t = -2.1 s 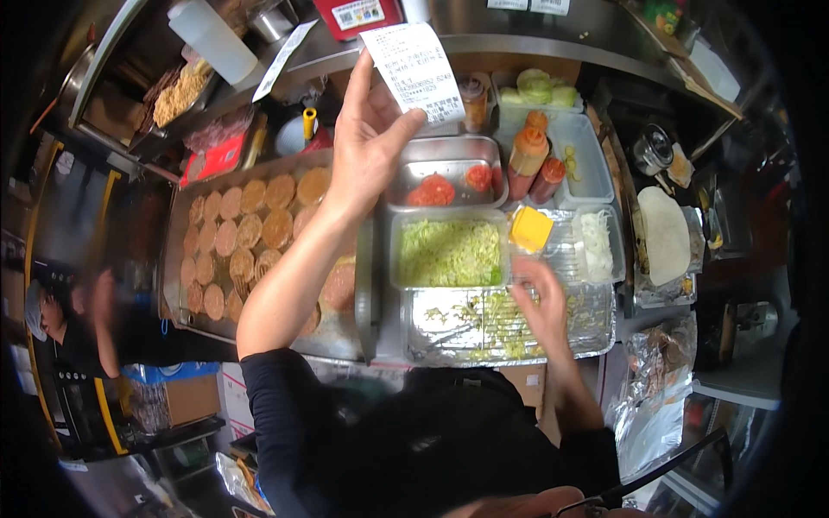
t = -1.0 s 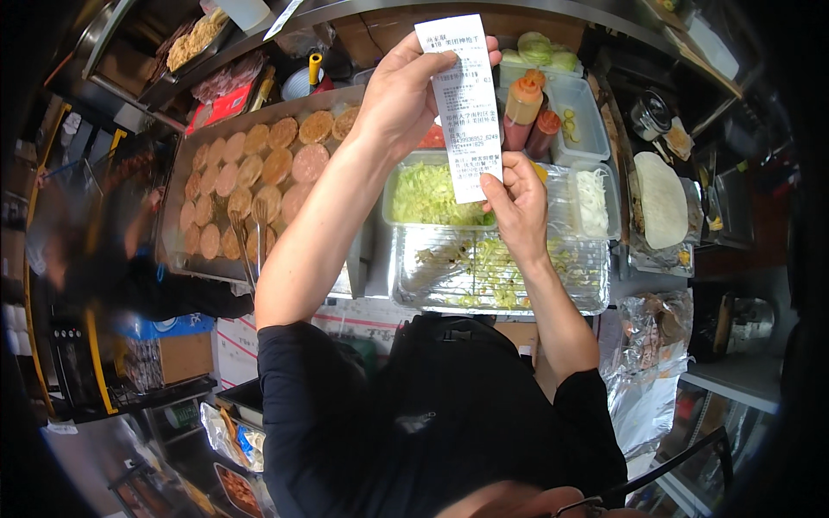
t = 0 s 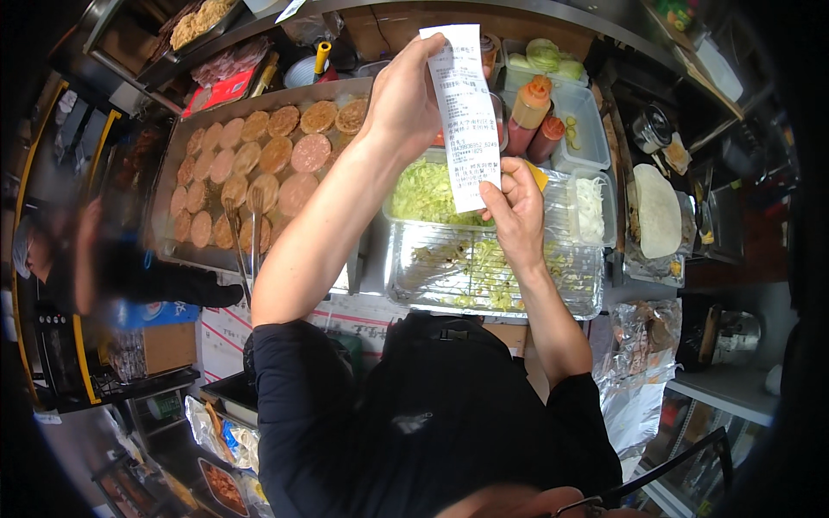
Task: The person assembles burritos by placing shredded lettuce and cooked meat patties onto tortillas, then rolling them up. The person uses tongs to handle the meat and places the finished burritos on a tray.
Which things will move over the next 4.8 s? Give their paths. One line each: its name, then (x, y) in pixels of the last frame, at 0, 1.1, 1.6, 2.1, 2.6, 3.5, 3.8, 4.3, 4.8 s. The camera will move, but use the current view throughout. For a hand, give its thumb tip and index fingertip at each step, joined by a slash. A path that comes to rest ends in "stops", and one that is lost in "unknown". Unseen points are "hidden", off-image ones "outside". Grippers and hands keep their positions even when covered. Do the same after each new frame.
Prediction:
white paper order receipt: (464, 117) (472, 97) (471, 81) (461, 69) (441, 187) (502, 246) (525, 246) (512, 251) (542, 249)
left hand: (436, 40)/(464, 45) (489, 121)/(506, 100) (488, 101)/(507, 85) (479, 84)/(500, 77) (449, 151)/(462, 167) (506, 265)/(506, 273) (527, 264)/(527, 285) (513, 267)/(512, 283) (547, 268)/(544, 285)
right hand: (485, 183)/(487, 167) (480, 234)/(474, 234) (460, 295)/(457, 295) (461, 298)/(458, 298) (454, 290)/(451, 289) (702, 237)/(701, 236) (703, 242)/(704, 242) (692, 229)/(699, 228) (695, 229)/(696, 227)

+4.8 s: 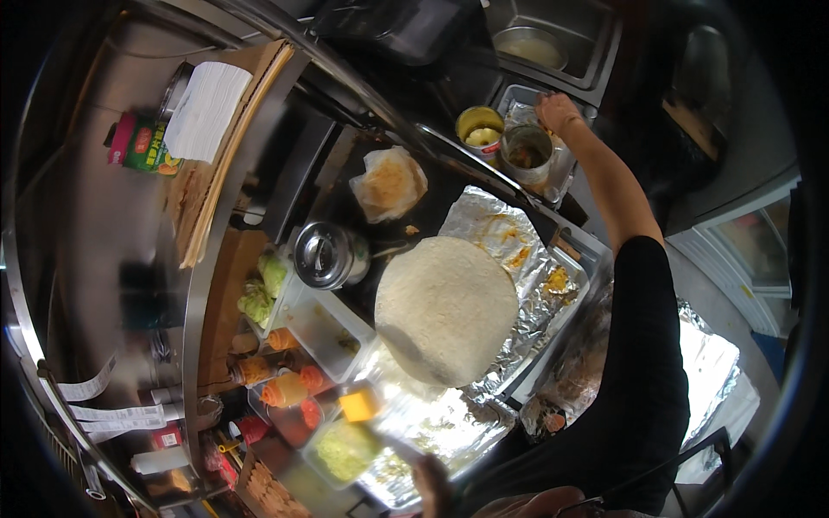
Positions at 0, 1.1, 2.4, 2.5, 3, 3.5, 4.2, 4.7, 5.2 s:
white paper order receipt: (404, 451) (412, 445) (140, 466) (139, 463) (124, 435) (122, 437) (120, 440) (120, 440) hidden
large flour tortilla: (446, 311) (446, 311) (446, 311) (446, 311) (446, 311) (446, 311) (446, 311) (440, 309) (353, 460)
left hand: (419, 459)/(434, 465) (431, 452)/(441, 461) (130, 448)/(136, 437) (128, 445)/(134, 435) (106, 420)/(111, 411) (136, 441)/(134, 437) (391, 486)/(388, 483) (408, 485)/(405, 482) (399, 455)/(402, 423)
right hand: (546, 116)/(545, 110) (400, 144)/(394, 129) (465, 471)/(462, 465) (460, 476)/(457, 470) (441, 487)/(439, 481) (421, 499)/(419, 495) (447, 408)/(443, 398) (421, 299)/(424, 294) (335, 480)/(329, 467)

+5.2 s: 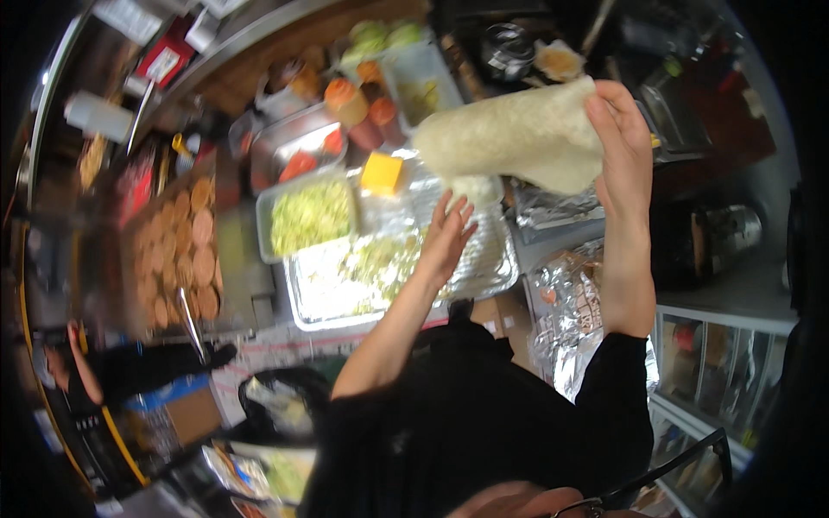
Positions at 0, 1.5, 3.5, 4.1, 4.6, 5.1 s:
large flour tortilla: (512, 136) (390, 266) stops
handful of shredded lettuce: hidden hidden (330, 207) (324, 204) (391, 268) (392, 274)
left hand: (450, 213)/(452, 197) (364, 302)/(349, 281) (364, 310)/(363, 302) stops
right hand: (585, 100)/(577, 93) (387, 245)/(384, 228) (342, 219)/(331, 210) (335, 209)/(331, 198) (406, 265)/(404, 245) (417, 267)/(415, 251)

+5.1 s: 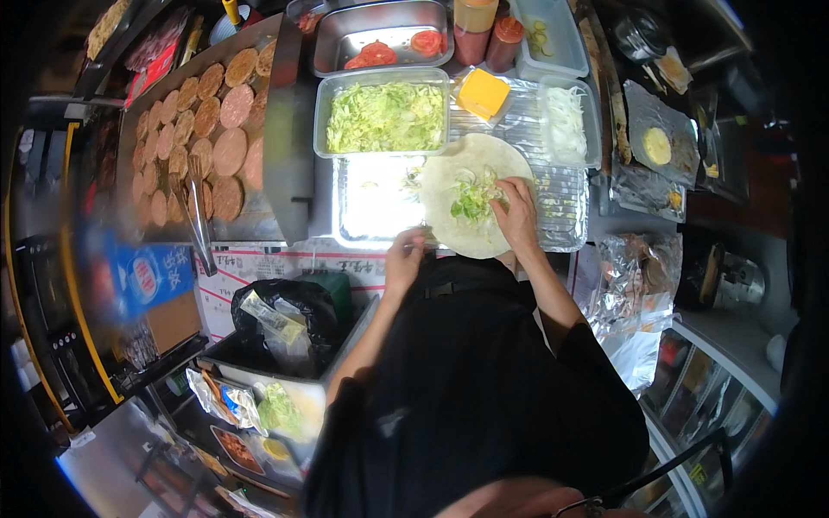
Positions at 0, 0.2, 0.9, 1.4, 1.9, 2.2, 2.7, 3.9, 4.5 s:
blue and white mayonnaise bag: (238, 404) (238, 404) (238, 404) (238, 404) (239, 396) (232, 408) (229, 434) (510, 214) (532, 244)
left hand: (423, 242)/(420, 233) (406, 258)/(402, 251) (386, 341)/(385, 337) (252, 405)/(245, 405) (245, 405)/(231, 400) (243, 414)/(237, 412) (240, 439)/(237, 439) (513, 234)/(502, 203) (554, 248)/(549, 240)
right hand: (493, 203)/(496, 185) (489, 208)/(487, 188) (473, 192)/(471, 186) (422, 229)/(421, 222) (368, 279)/(369, 273) (346, 290)/(347, 285) (339, 308)/(338, 303) (492, 277)/(516, 221) (522, 228)/(533, 201)

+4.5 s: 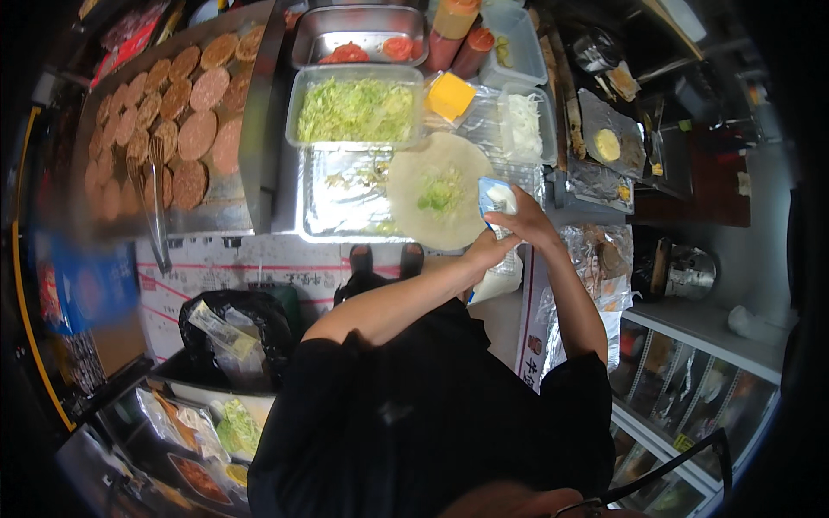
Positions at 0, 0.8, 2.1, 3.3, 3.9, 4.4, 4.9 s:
blue and white mayonnaise bag: (499, 233) (490, 229) (490, 239) (209, 401) (188, 433) stops
metal tongs: (152, 218) (152, 218) (152, 218) (152, 218) (152, 218) (152, 218) (166, 206)
left hand: (520, 235)/(511, 231) (506, 224)/(505, 228) (506, 231)/(501, 236) (230, 406)/(214, 410) (194, 442)/(184, 447) (190, 316)/(187, 313) (176, 257)/(181, 254)
right hand: (490, 217)/(498, 194) (474, 211)/(485, 195) (480, 213)/(485, 197) (383, 233)/(380, 240) (226, 319)/(206, 304) (269, 335)/(262, 325) (266, 276)/(261, 264)

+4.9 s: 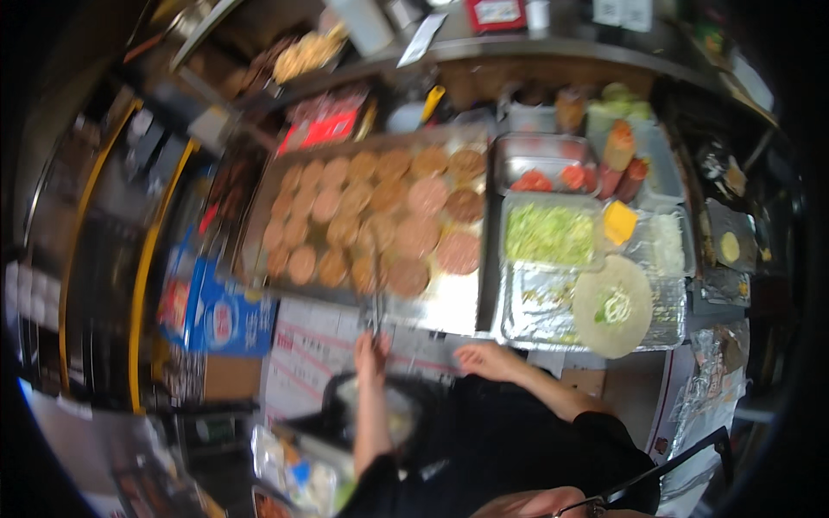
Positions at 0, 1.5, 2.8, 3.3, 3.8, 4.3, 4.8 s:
metal tongs: (376, 287) (407, 288) (380, 344) (371, 353) (353, 377) (349, 387) (352, 391)
left hand: (365, 334)/(369, 332) (418, 369)/(418, 371) (397, 426)/(394, 422) outside outside stops
right hand: (463, 368)/(458, 357) (447, 353)/(447, 324) (446, 352)/(437, 333) (426, 367)/(425, 351) (398, 393)/(401, 373) (393, 400)/(393, 378) (394, 402)/(394, 381)

